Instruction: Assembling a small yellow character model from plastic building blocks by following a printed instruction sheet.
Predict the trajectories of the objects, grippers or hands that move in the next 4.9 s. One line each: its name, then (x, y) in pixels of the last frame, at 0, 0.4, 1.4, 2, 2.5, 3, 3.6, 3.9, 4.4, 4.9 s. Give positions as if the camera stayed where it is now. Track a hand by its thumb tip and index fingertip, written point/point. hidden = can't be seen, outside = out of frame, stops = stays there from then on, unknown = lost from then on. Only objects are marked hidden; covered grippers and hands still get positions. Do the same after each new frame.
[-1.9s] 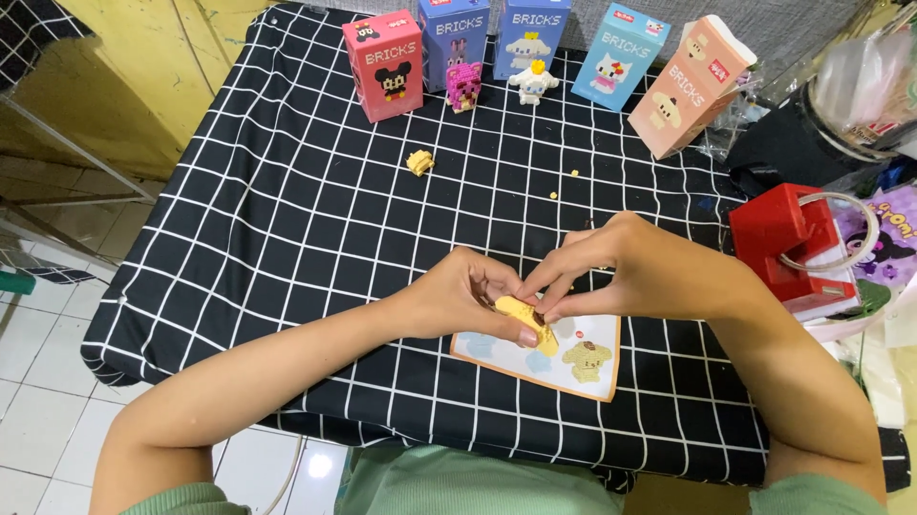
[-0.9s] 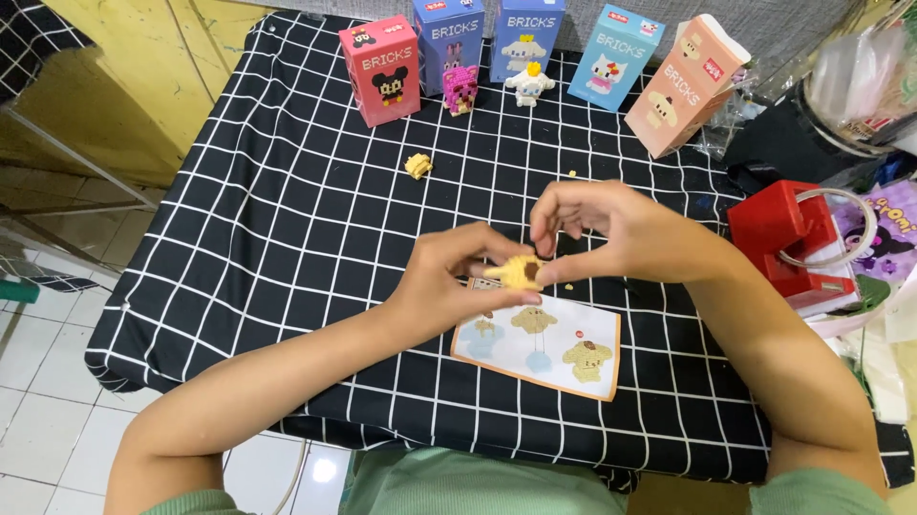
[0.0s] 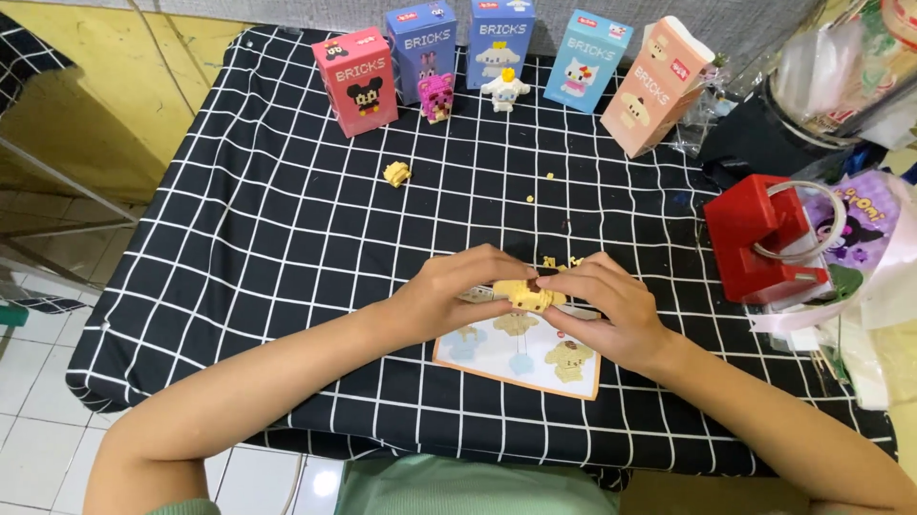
yellow brick character head with brown hat: (529, 295) (523, 298) (519, 300) (518, 300) (498, 260) (484, 248) (479, 254) stops
left hand: (524, 310)/(538, 272) (522, 312)/(533, 275) (515, 310)/(528, 277) (509, 305)/(515, 282) (489, 262)/(492, 252) (465, 259)/(477, 239) (457, 265)/(474, 244) (473, 274)/(476, 245) (478, 272)/(481, 234) (481, 273)/(487, 239)
right hand: (542, 304)/(538, 281) (546, 312)/(551, 290) (536, 312)/(536, 284) (539, 312)/(545, 286) (586, 230)/(586, 226) (589, 267)/(578, 251) (568, 265)/(563, 264) (570, 262)/(563, 262) (586, 266)/(578, 244) (576, 256)/(560, 250)

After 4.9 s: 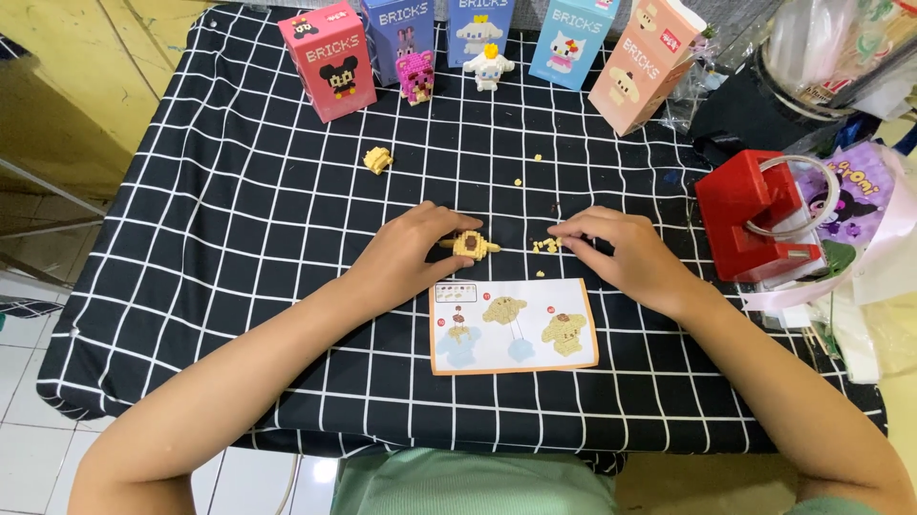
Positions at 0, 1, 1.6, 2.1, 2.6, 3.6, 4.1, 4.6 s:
printed instruction sheet with orange border: (513, 326) (513, 330) (510, 328) (513, 321) (513, 295) stops
left hand: (469, 263)/(475, 227) (504, 329)/(521, 294) (498, 380)/(517, 295) (489, 319)/(498, 269) (465, 268)/(503, 219) (483, 271)/(486, 208) (477, 260)/(483, 200) (469, 280)/(478, 229)
right hand: (567, 242)/(551, 236) (528, 347)/(512, 313) (530, 389)/(516, 303) (527, 322)/(514, 256) (549, 300)/(517, 275) (553, 223)/(540, 206) (539, 237)/(535, 214) (535, 257)/(535, 236)

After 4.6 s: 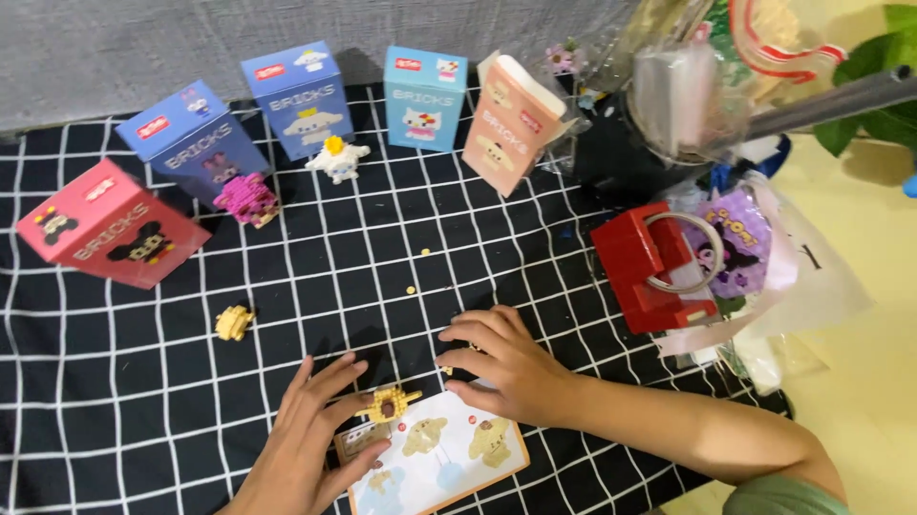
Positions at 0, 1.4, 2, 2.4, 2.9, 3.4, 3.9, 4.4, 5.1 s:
yellow brick character head with brown hat: (387, 405) (384, 390) (373, 360) (355, 357) (359, 369) (357, 369) (349, 364) (331, 338) (333, 339)
printed instruction sheet with orange border: (434, 458) (434, 458) (434, 458) (434, 458) (434, 458) (434, 458) (424, 446) (399, 407) (398, 397)
left hand: (383, 451)/(376, 397) (374, 411)/(374, 373) (372, 384)/(366, 333) (353, 381)/(345, 331) (362, 389)/(358, 349) (355, 390)/(356, 349) (348, 384)/(351, 349) (314, 352)/(332, 327) (316, 354)/(328, 324)
right hand: (449, 388)/(443, 365) (493, 281)/(488, 255) (476, 260)/(466, 249) (454, 300)/(444, 294) (436, 352)/(431, 347) (482, 426)/(443, 399) (453, 493)/(401, 436) (432, 449)/(381, 397) (519, 388)/(500, 353)

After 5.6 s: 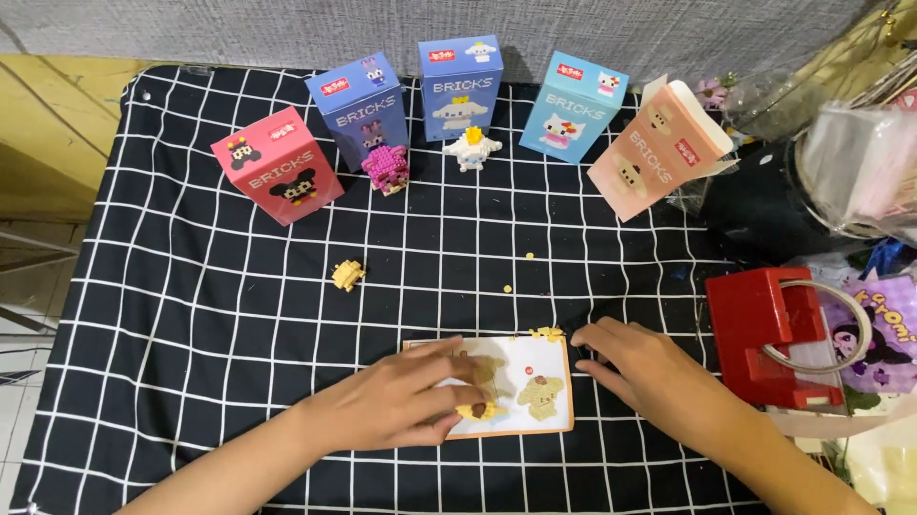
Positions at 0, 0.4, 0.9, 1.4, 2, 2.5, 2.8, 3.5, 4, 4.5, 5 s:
yellow brick character head with brown hat: (477, 409) (484, 419) (483, 420) (482, 411) (464, 360) (459, 342) (470, 357) (487, 379) (489, 381) stops
left hand: (461, 417)/(481, 400) (461, 423)/(492, 403) (461, 422)/(490, 405) (460, 416)/(488, 397) (456, 387)/(464, 351) (446, 362)/(457, 315) (459, 373)/(463, 346) (477, 398)/(478, 369) (483, 401)/(477, 370) (481, 402)/(479, 373) (483, 406)/(481, 376)
right hand: (582, 373)/(573, 352) (578, 357)/(564, 330) (572, 363)/(562, 354) (573, 359)/(561, 348) (558, 377)/(561, 364) (539, 383)/(520, 375) (522, 398)/(521, 392) (510, 405)/(509, 397) (509, 408)/(504, 393) (512, 403)/(501, 398) (524, 414)/(501, 403)

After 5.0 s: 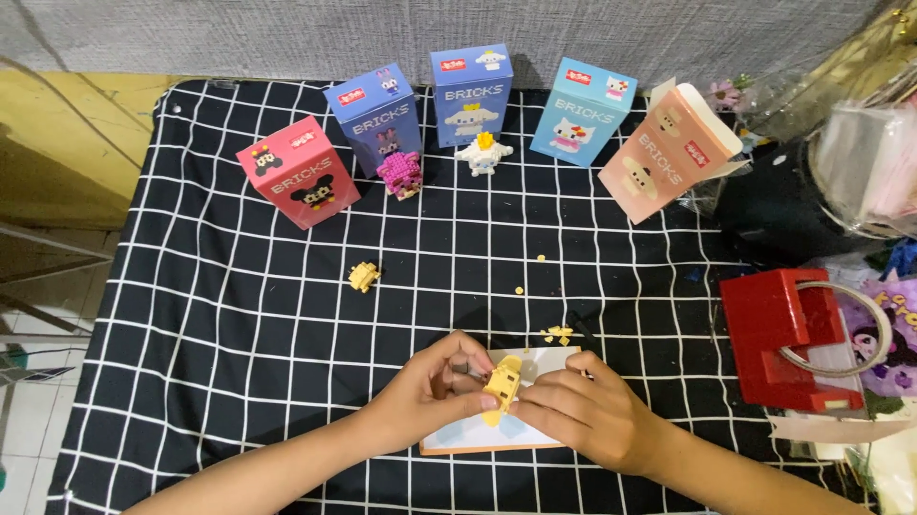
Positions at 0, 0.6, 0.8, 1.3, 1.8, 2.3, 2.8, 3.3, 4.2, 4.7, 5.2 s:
yellow brick character head with brown hat: (503, 386) (482, 362) (457, 335) (455, 326) stops
printed instruction sheet with orange border: (504, 402) (500, 410) (496, 407) (496, 407) (493, 401) (496, 388) stops
left hand: (495, 403)/(493, 375) (474, 389)/(479, 359) (456, 351)/(463, 327) (445, 343)/(460, 309) (450, 345)/(458, 316) (446, 347)/(459, 323) (446, 347)/(459, 328) (445, 348)/(460, 327) (456, 364)/(439, 351) (487, 501)/(520, 430) (485, 492)/(522, 430)
right hand: (535, 412)/(512, 401) (558, 388)/(547, 388) (575, 321)/(577, 319) (584, 345)/(581, 335) (555, 489)/(532, 415) (566, 449)/(541, 397) (565, 433)/(546, 383) (567, 403)/(557, 361) (593, 359)/(589, 349) (571, 379)/(560, 347) (569, 363)/(548, 328)

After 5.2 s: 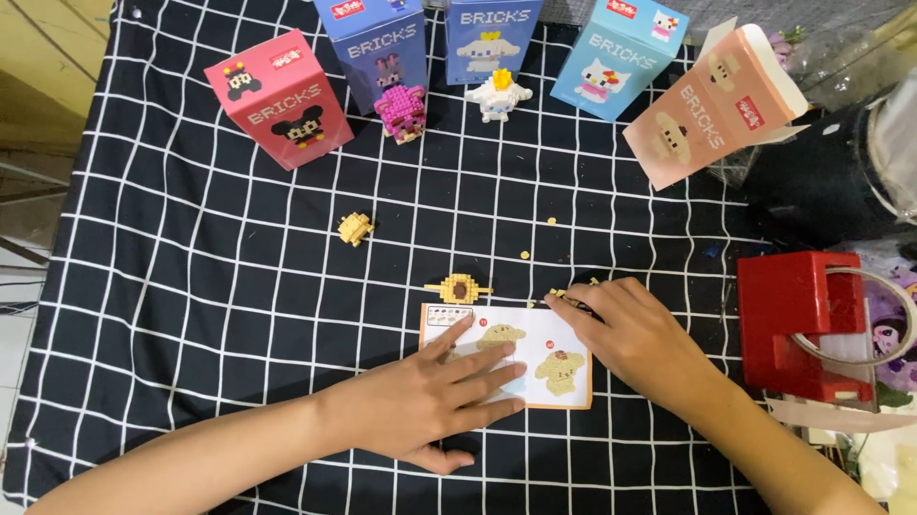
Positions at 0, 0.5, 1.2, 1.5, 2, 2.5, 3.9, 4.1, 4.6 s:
yellow brick character head with brown hat: (458, 289) (458, 289) (458, 289) (459, 290) (459, 286) (471, 289) (495, 361) (494, 360) (486, 363)
printed instruction sheet with orange border: (506, 356) (506, 356) (506, 356) (506, 356) (506, 356) (506, 356) (506, 356) (506, 356) (492, 402)
left hand: (476, 463)/(519, 403) (479, 461)/(520, 402) (460, 316)/(463, 287) (466, 304)/(475, 276) (468, 302)/(472, 271) (480, 309)/(480, 268) (494, 399)/(512, 337) (491, 398)/(506, 344) (487, 393)/(494, 352)
right hand: (571, 335)/(554, 297) (578, 310)/(563, 285) (588, 276)/(579, 276) (578, 279)/(574, 276) (582, 298)/(579, 256) (593, 275)/(574, 269) (566, 317)/(574, 260) (551, 333)/(563, 251) (524, 290)/(524, 218)

